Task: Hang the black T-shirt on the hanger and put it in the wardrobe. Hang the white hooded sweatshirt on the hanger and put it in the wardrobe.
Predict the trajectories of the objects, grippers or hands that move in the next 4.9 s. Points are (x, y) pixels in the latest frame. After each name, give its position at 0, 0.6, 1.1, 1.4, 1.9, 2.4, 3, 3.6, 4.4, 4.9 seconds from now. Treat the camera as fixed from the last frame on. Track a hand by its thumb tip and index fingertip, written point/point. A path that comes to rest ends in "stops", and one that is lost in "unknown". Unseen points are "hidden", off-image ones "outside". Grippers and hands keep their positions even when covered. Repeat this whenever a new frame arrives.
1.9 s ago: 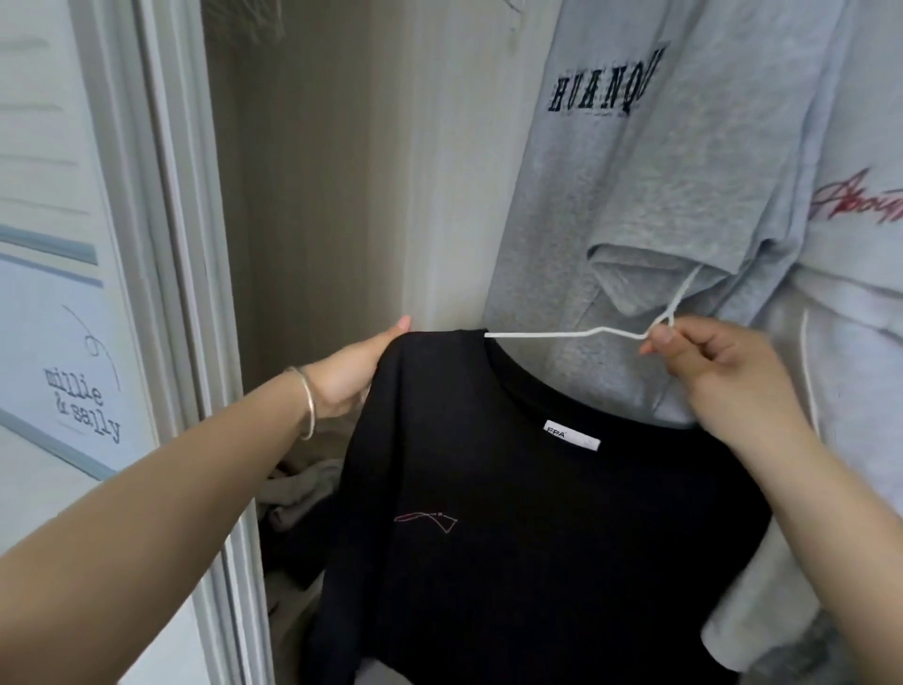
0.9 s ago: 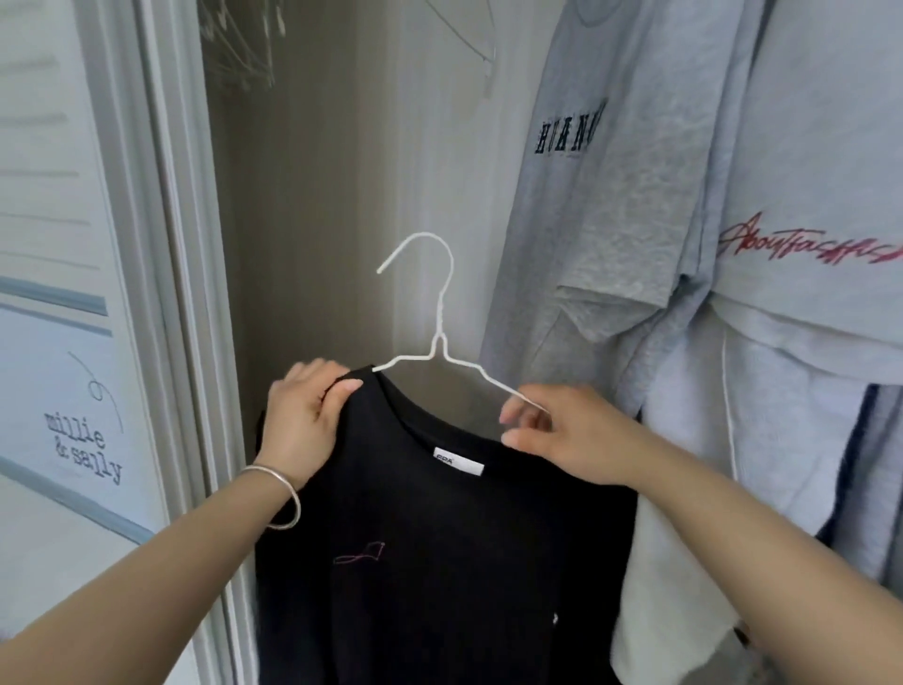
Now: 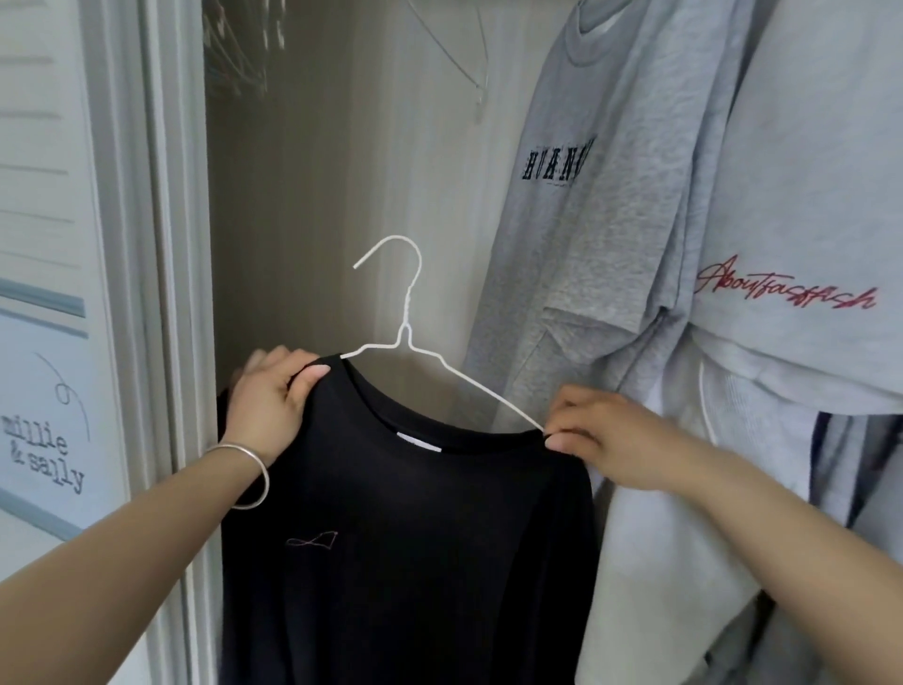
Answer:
black T-shirt: (409, 558) (411, 438) (553, 175) (535, 150) (530, 195) hidden hidden hidden hidden hidden
white wire hanger: (406, 347) (396, 285) outside outside outside hidden hidden hidden hidden hidden
left hand: (319, 361)/(319, 372) (332, 314)/(339, 324) (448, 163)/(438, 123) (420, 105)/(415, 74) (398, 108)/(399, 82) unknown
right hand: (540, 437)/(546, 446) (491, 358)/(498, 396) outside outside outside unknown

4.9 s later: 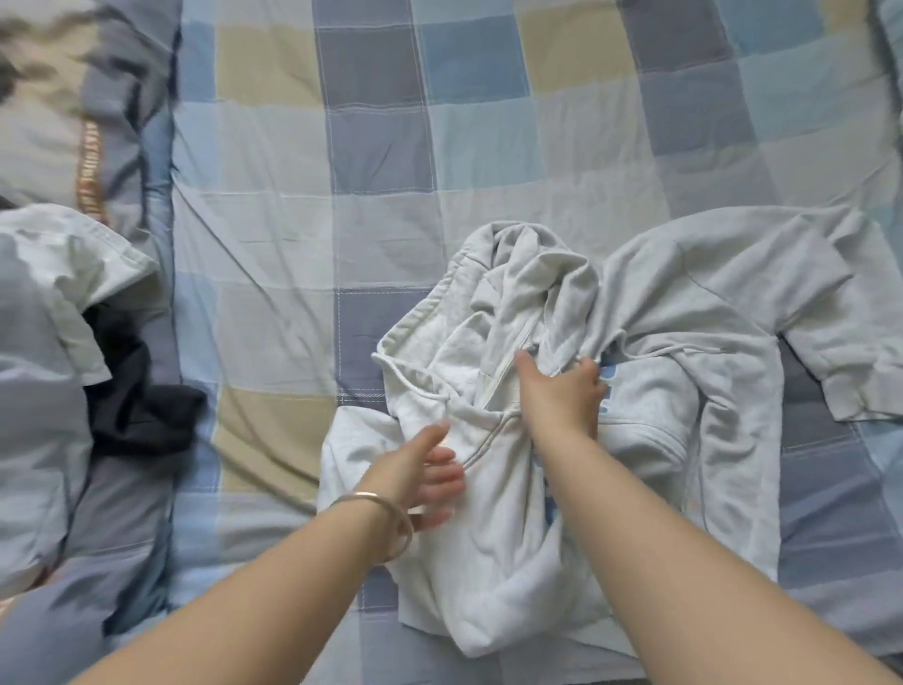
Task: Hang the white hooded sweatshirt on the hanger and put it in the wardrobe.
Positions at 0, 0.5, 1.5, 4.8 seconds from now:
left hand: (461, 431)/(463, 462) (473, 393)/(493, 398) unknown
right hand: (522, 355)/(579, 361) (594, 500)/(541, 429) unknown

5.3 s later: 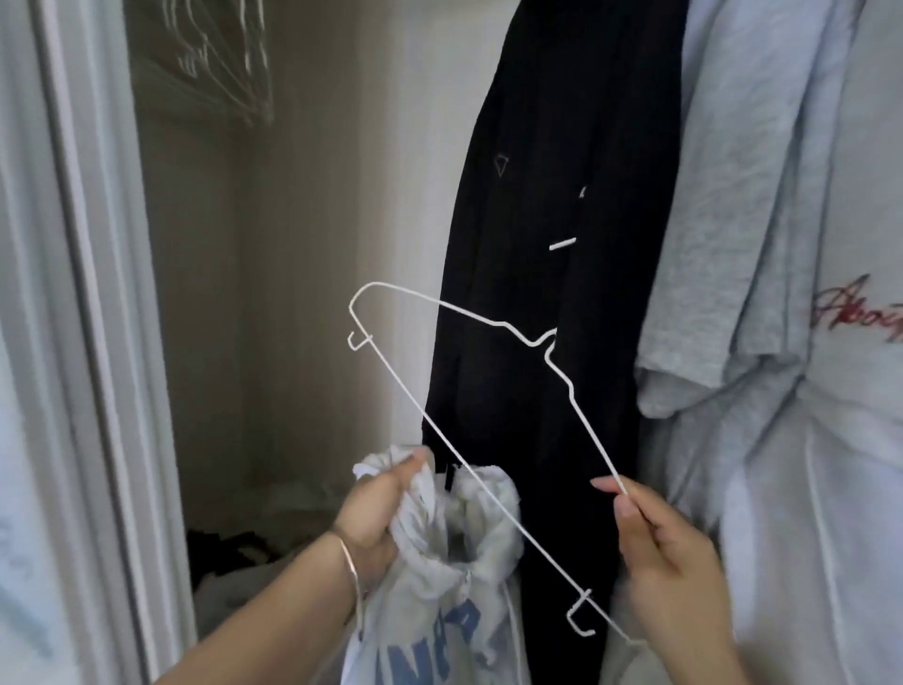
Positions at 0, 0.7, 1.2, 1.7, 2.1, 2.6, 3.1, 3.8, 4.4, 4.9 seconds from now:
white hooded sweatshirt with blue letters: (437, 586) outside outside outside outside outside (315, 643) (457, 668) (433, 632) (437, 590)
white wire hanger: (515, 374) (487, 621) (504, 651) (516, 660) (460, 658) (405, 499) (345, 425) (450, 555) (401, 448) (475, 410)
left hand: (431, 452)/(432, 478) (397, 603)/(362, 647) (322, 567)/(335, 579) (346, 573)/(343, 597) (427, 558)/(436, 589) (367, 502)/(330, 492) (305, 438)/(283, 460) (430, 562)/(369, 552) (364, 457)/(326, 500) (373, 360)/(369, 396)
right hand: (605, 490)/(588, 483) (500, 599)/(526, 651) (526, 601)/(526, 639) (512, 624)/(506, 657) (426, 640)/(411, 672) (463, 465)/(435, 489) (401, 659)/(392, 673) (592, 483)/(602, 455) (585, 522)/(593, 521) (566, 469)/(569, 491)

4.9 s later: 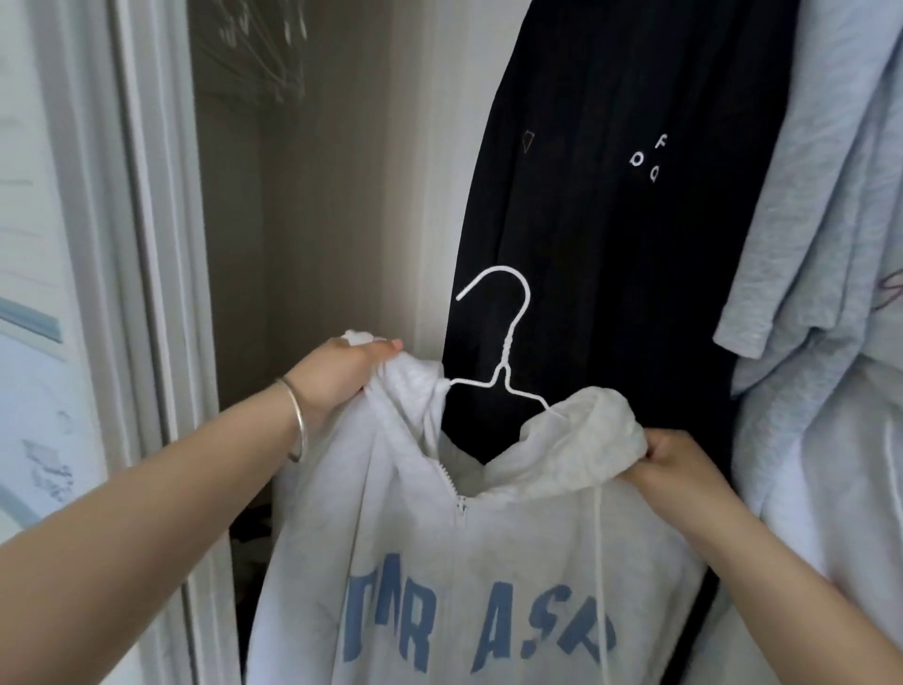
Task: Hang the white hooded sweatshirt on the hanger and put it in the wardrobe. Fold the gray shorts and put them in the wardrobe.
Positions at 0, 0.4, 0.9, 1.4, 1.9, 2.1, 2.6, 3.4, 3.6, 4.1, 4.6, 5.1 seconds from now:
white hooded sweatshirt with blue letters: (459, 558) (478, 520) (485, 333) (517, 133) (512, 147) (501, 151) (369, 488) hidden hidden hidden hidden hidden
white wire hanger: (502, 387) (497, 343) (500, 151) outside outside outside hidden hidden hidden hidden hidden hidden
left hand: (404, 334)/(399, 370) (360, 305)/(372, 272) (441, 211)/(420, 212) (509, 49)/(470, 25) (516, 66)/(514, 55) (477, 116)/(465, 85) outside unknown
right hand: (590, 448)/(593, 469) (596, 414)/(623, 449) (545, 224)/(538, 233) outside outside outside outside unknown

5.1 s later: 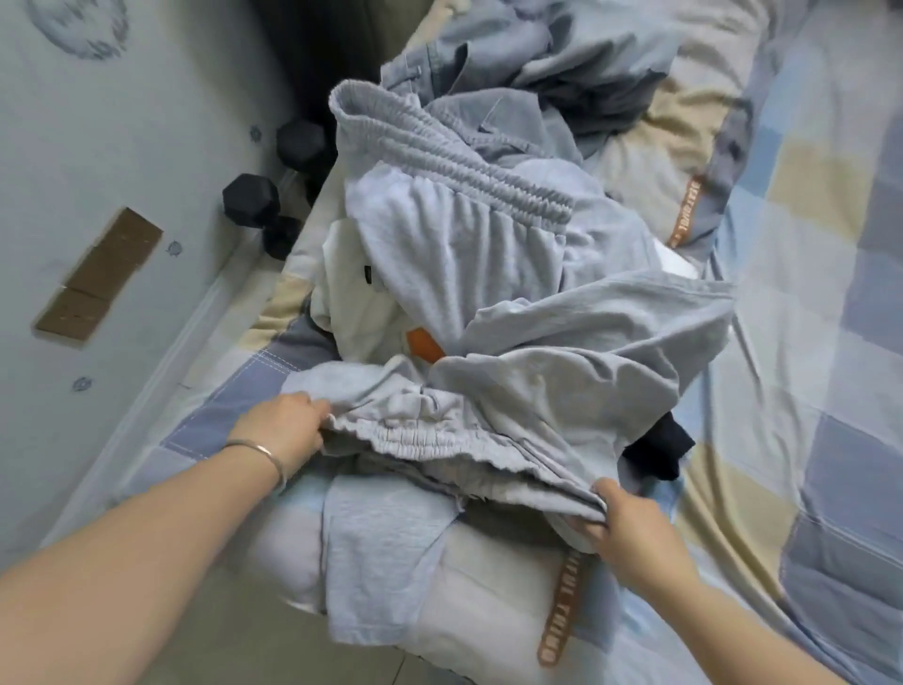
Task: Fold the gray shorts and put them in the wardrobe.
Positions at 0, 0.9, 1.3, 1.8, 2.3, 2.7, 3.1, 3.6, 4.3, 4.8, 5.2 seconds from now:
gray drawstring shorts: (522, 403) hidden hidden hidden hidden hidden outside outside outside outside outside

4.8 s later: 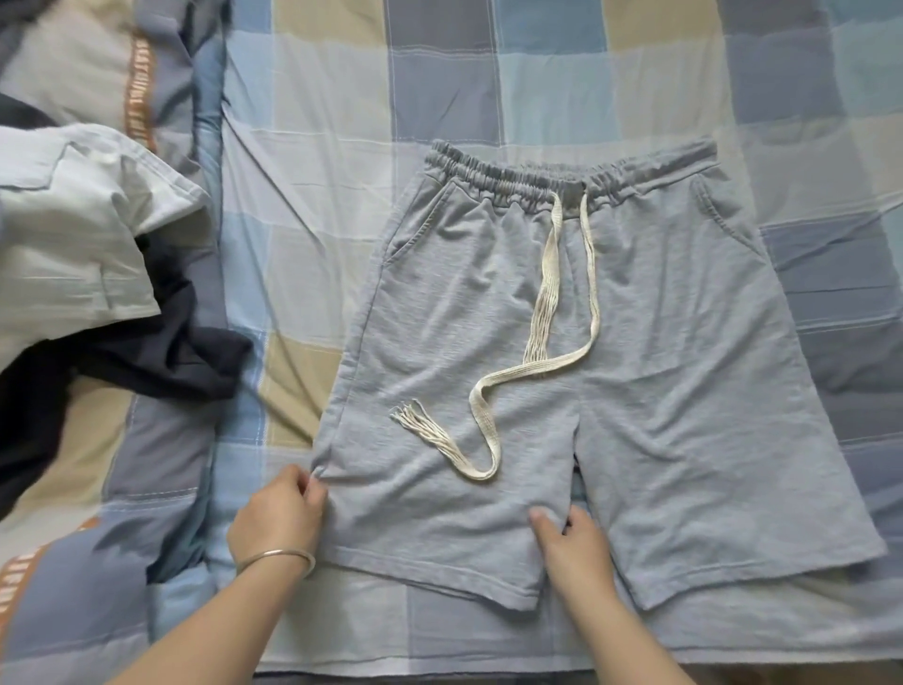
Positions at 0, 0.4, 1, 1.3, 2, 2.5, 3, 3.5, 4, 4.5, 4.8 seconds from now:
gray drawstring shorts: (571, 381) (567, 398) (560, 394) (562, 395) (566, 400) (507, 363) (441, 370) (433, 384) (442, 389) (444, 417) (450, 381)
left hand: (311, 470)/(305, 493) (293, 503)/(287, 504) (710, 584)/(683, 545) (674, 578)/(684, 572) (714, 436)/(718, 444) (595, 464)/(587, 481) (310, 492)/(308, 512) (306, 503)/(295, 522) (308, 510)/(303, 542) (288, 578)/(285, 528) (291, 469)/(325, 450)
right hand: (534, 506)/(543, 523) (568, 536)/(582, 545) (828, 528)/(836, 536) (824, 494)/(809, 504) (770, 362)/(768, 371) (649, 230)/(638, 234) (366, 319)/(379, 268) (464, 421)/(484, 376) (560, 545)/(557, 561) (519, 638)/(524, 665) (572, 519)/(569, 535)

